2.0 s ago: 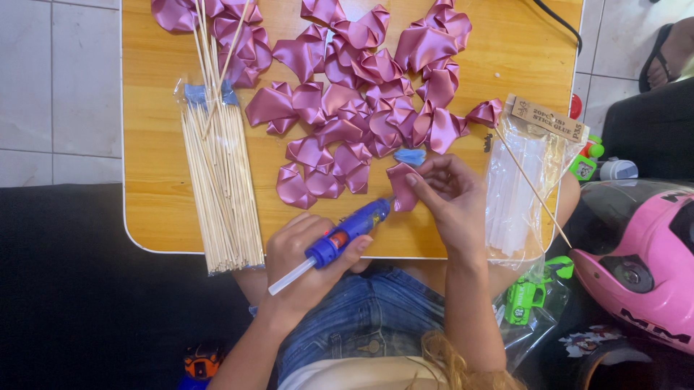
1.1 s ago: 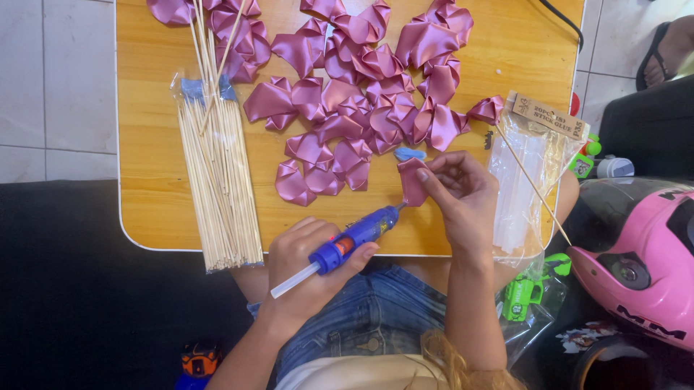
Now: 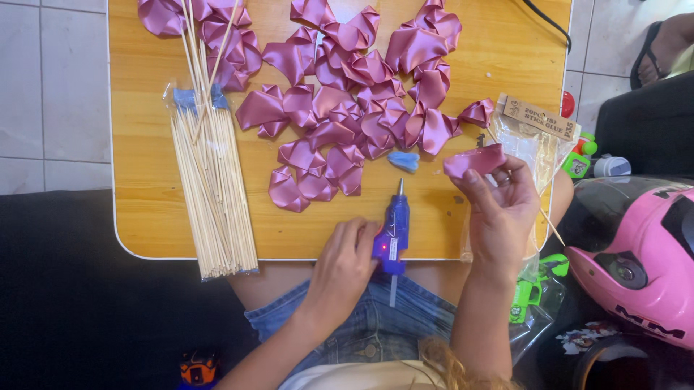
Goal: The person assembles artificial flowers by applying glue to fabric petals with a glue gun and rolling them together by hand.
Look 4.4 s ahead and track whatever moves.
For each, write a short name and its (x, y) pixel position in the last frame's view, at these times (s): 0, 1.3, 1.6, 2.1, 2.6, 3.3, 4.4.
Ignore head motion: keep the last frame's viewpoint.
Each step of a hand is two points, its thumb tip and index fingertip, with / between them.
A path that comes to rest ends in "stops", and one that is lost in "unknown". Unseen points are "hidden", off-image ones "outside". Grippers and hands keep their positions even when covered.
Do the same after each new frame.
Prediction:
blue hot glue gun: (394, 233) (368, 265) stops
pink satin rose on a wooden skewer: (477, 113) (482, 101) (481, 116) (413, 272) (391, 290) (400, 288) (437, 257)
pink satin petal: (474, 161) (354, 199) (386, 197) (392, 226) (412, 263) (403, 260) (408, 232)
left hand: (368, 256)/(376, 223) (342, 192)/(342, 180) (378, 189)/(375, 167) (389, 214)/(397, 200) (392, 250)/(412, 256) (379, 269)/(408, 257) (389, 258)/(393, 220)
right hand: (469, 173)/(491, 159) (489, 122)/(489, 115) (487, 148)/(492, 127) (436, 250)/(443, 259) (439, 258)/(433, 275) (435, 249)/(429, 254) (449, 246)/(446, 227)

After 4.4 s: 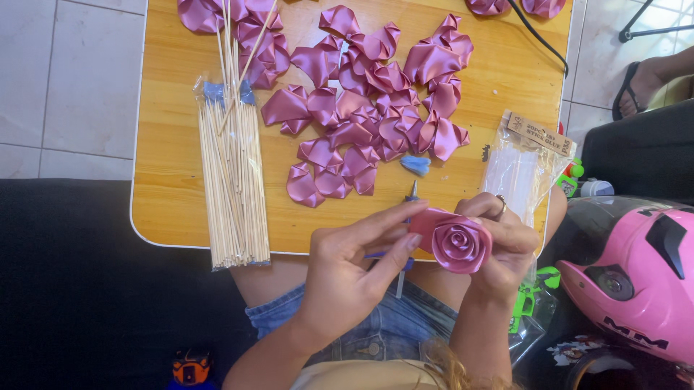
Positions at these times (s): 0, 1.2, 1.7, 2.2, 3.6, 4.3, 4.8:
pink satin rose on a wooden skewer: (460, 244) (443, 210) (438, 213) (431, 219) (423, 209) (428, 219) (450, 236)
left hand: (418, 242)/(422, 207) (428, 240)/(414, 180) (434, 236)/(424, 228) (437, 236)/(436, 224) (423, 226)/(410, 212) (417, 234)/(418, 227) (469, 287)/(465, 274)
right hand: (466, 240)/(463, 221) (450, 223)/(451, 199) (445, 231)/(447, 205) (446, 232)/(451, 217) (440, 217)/(457, 213) (433, 235)/(449, 225) (455, 243)/(450, 229)

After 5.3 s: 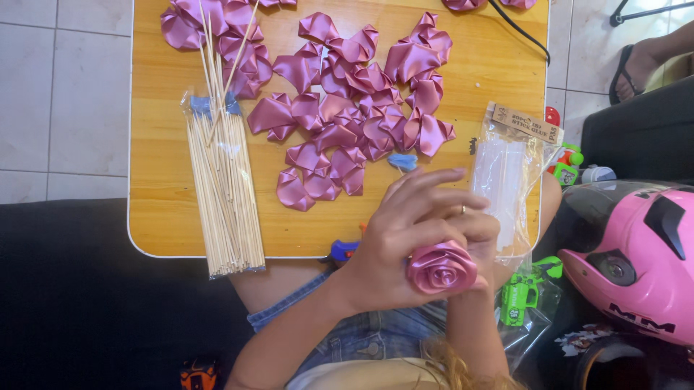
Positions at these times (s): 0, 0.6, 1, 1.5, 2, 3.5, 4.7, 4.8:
blue hot glue gun: (347, 250) (347, 250) (394, 232) (354, 223) (332, 201) (373, 200) (371, 246) (338, 239)
pink satin rose on a wooden skewer: (441, 270) (547, 175) (455, 120) (459, 123) (475, 114) stops
pink satin petal: (434, 134) (434, 134) (434, 134) (434, 134) (430, 136) (421, 168) (432, 167) (431, 171)
left hand: (481, 287)/(464, 251) (403, 233)/(377, 178) (380, 259)/(373, 217) (357, 245)/(348, 222) (357, 215)/(337, 207) (389, 210)/(362, 205) (370, 256)/(366, 238) (362, 255)/(343, 227)
right hand: (464, 249)/(448, 229) (524, 181)/(522, 180) (468, 139)/(476, 130) (506, 131)/(481, 154) (432, 145)/(450, 132) (408, 178)/(409, 174) (446, 167)/(433, 167) (447, 169)/(434, 170)

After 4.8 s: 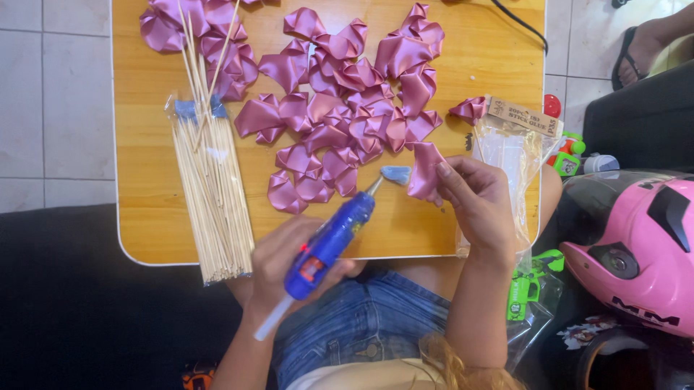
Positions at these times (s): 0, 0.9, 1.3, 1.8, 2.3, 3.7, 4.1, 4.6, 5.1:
blue hot glue gun: (329, 246) (362, 231) (388, 236) (363, 245) (361, 230) (404, 216) stops
pink satin rose on a wooden skewer: (470, 109) (470, 109) (470, 109) (470, 109) (470, 109) (470, 109) (460, 104) (431, 207) (384, 283)
pink satin petal: (425, 171) (432, 174) (446, 156) (431, 158) (431, 165) (343, 155) (356, 174) (354, 188) (378, 222)
small light blue scrap: (396, 174) (396, 174) (398, 177) (375, 174) stops
left hand: (354, 261)/(335, 233) (363, 240)/(357, 230) (363, 262)/(367, 232) (377, 264)/(359, 236) (375, 242)/(355, 229) (331, 163)/(319, 154) (339, 175)/(333, 164) (335, 185)/(332, 168) (366, 213)/(377, 190)
right hand: (442, 167)/(429, 168) (452, 177)/(440, 176) (445, 175)/(445, 164) (431, 175)/(435, 165) (430, 181)/(431, 165) (478, 145)/(485, 140) (464, 126)/(466, 113) (450, 211)/(461, 187) (427, 265)/(420, 286)

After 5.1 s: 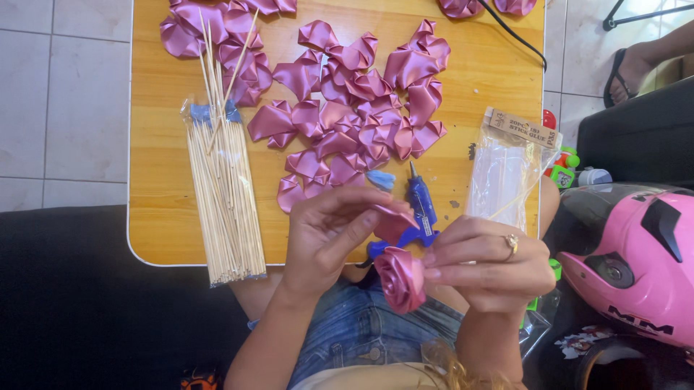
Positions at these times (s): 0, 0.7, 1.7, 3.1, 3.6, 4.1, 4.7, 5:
pink satin rose on a wooden skewer: (400, 278) (403, 265) (435, 292) (445, 245) (431, 222) (422, 201) stops
pink satin petal: (393, 222) (407, 238) (426, 262) (418, 226) hidden hidden hidden hidden
left hand: (381, 213)/(392, 192) (387, 236)/(407, 225) (395, 269)/(416, 233) (407, 259)/(408, 213) (404, 246)/(393, 193) (401, 229)/(388, 171) (411, 222)/(402, 218) (417, 222)/(414, 216)
right hand: (437, 265)/(431, 285) (431, 245)/(430, 261) (447, 275)/(446, 256) (454, 253)/(448, 236) (445, 229)/(448, 198) (432, 214)/(438, 190) (431, 222)/(431, 194) (427, 226)/(432, 195)

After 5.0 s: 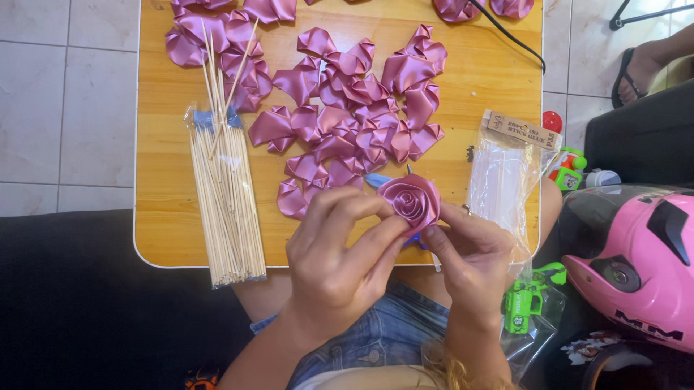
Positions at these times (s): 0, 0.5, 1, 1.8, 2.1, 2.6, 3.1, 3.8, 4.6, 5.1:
pink satin rose on a wooden skewer: (409, 203) (415, 192) (420, 192) (425, 218) (458, 218) (451, 232) (443, 231) (415, 231) (411, 239) (415, 240)
left hand: (406, 223)/(403, 217) (409, 212)/(409, 206) (417, 212)/(409, 213) (400, 259)/(414, 243) (444, 268)/(401, 223) (436, 215)/(441, 207) (230, 184)/(263, 206) (268, 206)/(275, 202) (420, 292)/(423, 241) (414, 251)/(418, 250)
right hand: (421, 228)/(427, 197) (427, 221)/(436, 195) (420, 225)/(442, 198) (432, 231)/(437, 210) (444, 198)/(448, 191) (438, 208)/(442, 203) (436, 210)/(442, 203) (450, 211)/(431, 204) (444, 225)/(428, 209) (452, 224)/(425, 208)

